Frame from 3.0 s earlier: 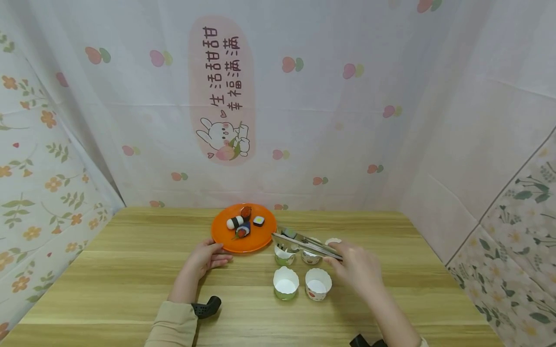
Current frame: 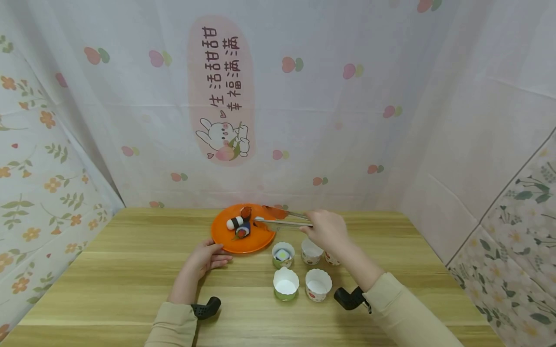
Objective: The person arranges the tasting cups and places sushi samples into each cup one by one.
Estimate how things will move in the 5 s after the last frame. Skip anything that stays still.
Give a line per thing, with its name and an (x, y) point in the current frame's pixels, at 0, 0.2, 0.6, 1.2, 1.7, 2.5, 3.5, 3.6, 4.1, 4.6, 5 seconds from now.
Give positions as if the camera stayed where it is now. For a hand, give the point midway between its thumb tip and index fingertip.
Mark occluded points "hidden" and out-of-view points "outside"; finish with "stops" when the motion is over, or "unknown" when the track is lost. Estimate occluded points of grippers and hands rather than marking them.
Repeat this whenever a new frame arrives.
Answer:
metal serving tongs: (285, 219) (282, 218) (278, 217) (276, 218) (275, 218) (272, 218) (273, 219) (272, 219) (273, 219) (277, 218) (280, 219)
right hand: (304, 225) (301, 223) (297, 222) (293, 223) (293, 223) (293, 227) (291, 228) (291, 228) (292, 228) (296, 228) (297, 224)

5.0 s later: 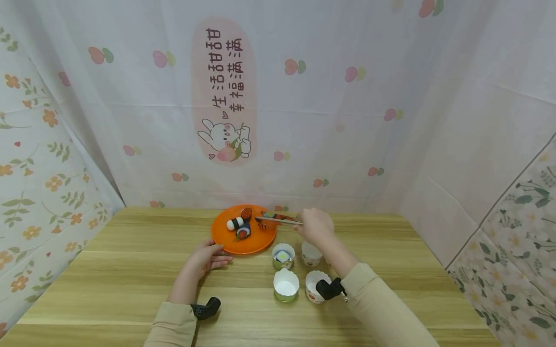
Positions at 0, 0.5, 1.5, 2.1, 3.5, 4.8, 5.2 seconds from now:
metal serving tongs: (281, 220) (283, 220) (298, 229) (318, 235) (340, 242) (343, 248) (343, 247)
square sushi roll with yellow-green center: (268, 217) (268, 215) (273, 219) (289, 222) (310, 229) (315, 237) (309, 254)
right hand: (298, 225) (299, 225) (317, 238) (337, 245) (360, 251) (365, 256) (364, 257)

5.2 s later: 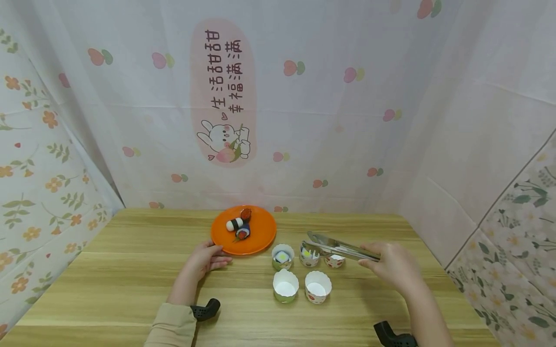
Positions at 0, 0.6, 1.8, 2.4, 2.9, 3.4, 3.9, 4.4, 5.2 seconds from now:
metal serving tongs: (342, 248) (341, 248) (328, 242) (311, 238) (295, 236) (281, 233) (270, 235) (262, 236) (255, 234)
right hand: (363, 257) (360, 256) (346, 250) (329, 246) (313, 245) (301, 246) (290, 250) (282, 252) (271, 248)

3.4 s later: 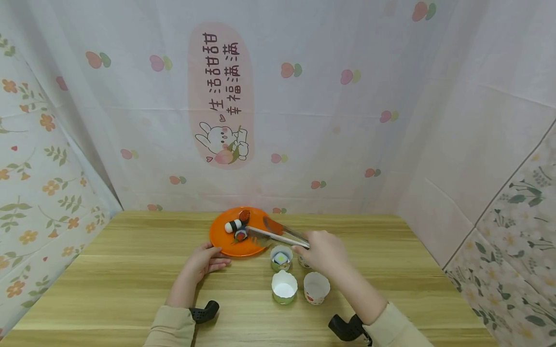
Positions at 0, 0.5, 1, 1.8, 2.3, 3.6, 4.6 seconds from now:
metal serving tongs: (280, 234) (268, 236) (261, 237) (253, 235) (248, 234) (252, 232) (254, 232)
right hand: (299, 247) (288, 251) (280, 253) (270, 249) (264, 249) (271, 243) (271, 243)

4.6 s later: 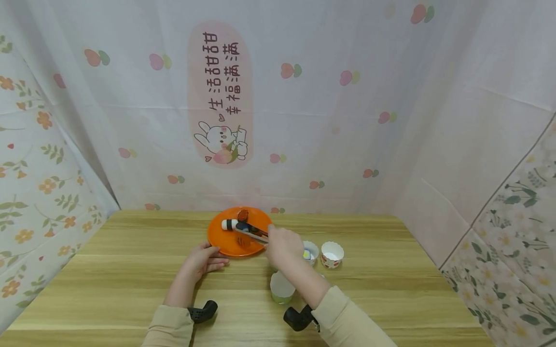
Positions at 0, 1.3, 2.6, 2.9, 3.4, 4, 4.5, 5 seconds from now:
metal serving tongs: (253, 232) (270, 237) (298, 240) (304, 242) (313, 242) (325, 242) (337, 243) (351, 244)
round sushi roll with red center: (242, 227) (248, 226) (272, 226) (275, 226) (282, 225) (292, 227) (301, 228) (315, 228)
right hand: (270, 243) (286, 246) (316, 257) (323, 257) (334, 257) (346, 258) (357, 258) (373, 258)

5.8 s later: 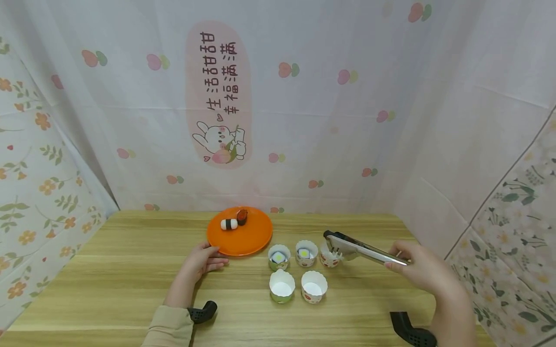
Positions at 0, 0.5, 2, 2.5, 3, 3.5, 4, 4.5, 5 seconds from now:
metal serving tongs: (367, 249) (368, 252) (364, 247) (360, 245) (354, 242) (344, 238) (331, 238) (323, 231) (311, 226)
round sushi roll with red center: (330, 236) (332, 242) (331, 252) stops
right hand: (389, 263) (390, 265) (384, 260) (380, 256) (374, 252) (362, 248) (349, 248) (341, 241) (330, 237)

